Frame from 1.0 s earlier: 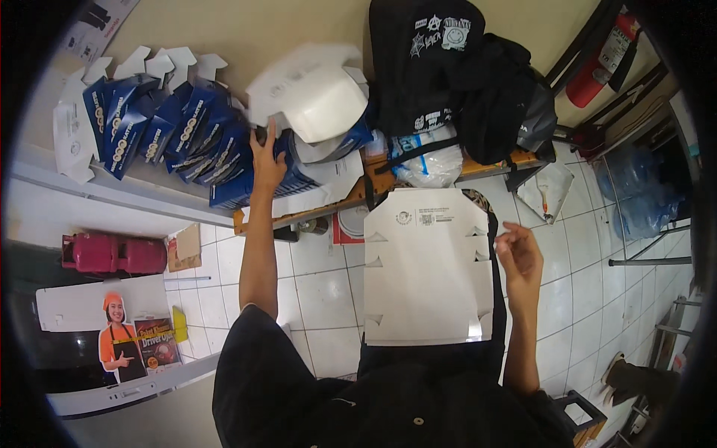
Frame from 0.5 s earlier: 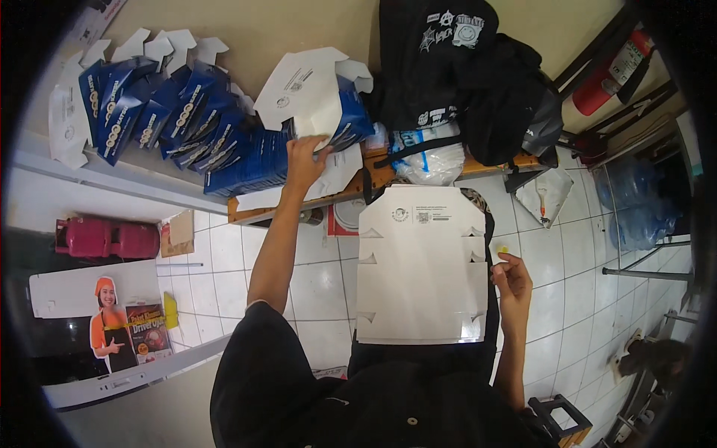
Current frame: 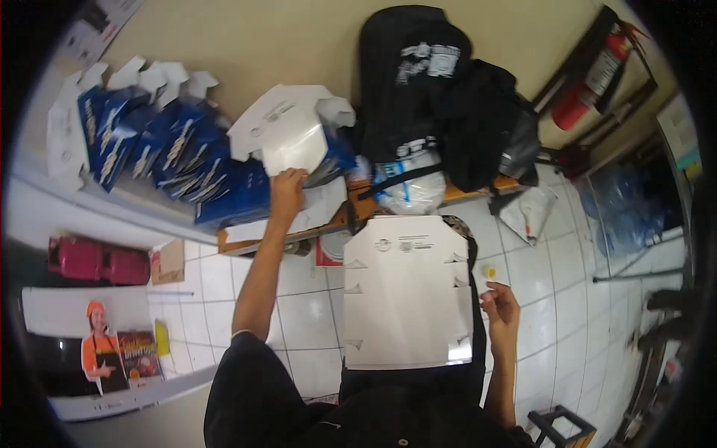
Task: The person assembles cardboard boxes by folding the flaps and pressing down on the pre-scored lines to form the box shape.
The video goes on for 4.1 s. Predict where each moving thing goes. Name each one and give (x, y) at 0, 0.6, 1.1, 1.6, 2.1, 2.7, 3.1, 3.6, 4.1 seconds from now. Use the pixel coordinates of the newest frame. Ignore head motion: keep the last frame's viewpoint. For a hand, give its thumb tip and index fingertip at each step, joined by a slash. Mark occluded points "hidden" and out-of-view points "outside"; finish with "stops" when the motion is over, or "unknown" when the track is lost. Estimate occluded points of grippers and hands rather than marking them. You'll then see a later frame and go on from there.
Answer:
flat white cardboard box blank: (408, 295) (408, 295) (409, 296) (412, 303) (417, 327) (404, 320) (403, 315) (405, 314) (408, 318)
left hand: (299, 180)/(303, 174) (290, 190)/(290, 171) (368, 314)/(345, 296) (357, 301)/(343, 294) (420, 210)/(415, 200) (427, 226)/(415, 228) (426, 226)/(412, 228) (420, 219)/(415, 216) (377, 205)/(416, 199)
right hand: (484, 295)/(486, 287) (484, 303)/(488, 295) (447, 314)/(477, 296) (458, 296)/(475, 296) (414, 272)/(425, 252) (426, 263)/(432, 253) (431, 246)/(437, 242) (428, 225)/(434, 222) (394, 276)/(411, 242)

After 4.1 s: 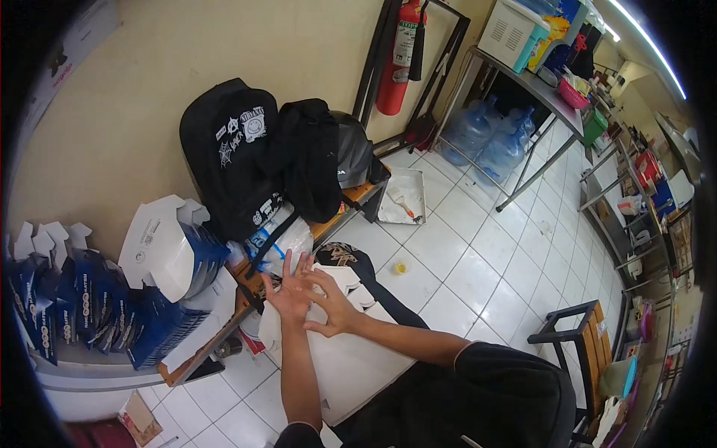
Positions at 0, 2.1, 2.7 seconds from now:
left hand: (260, 273)/(289, 251) (274, 264)/(299, 274) (297, 374)/(278, 371)
right hand: (303, 324)/(298, 289) (297, 319)/(297, 276) (382, 325)/(393, 303)

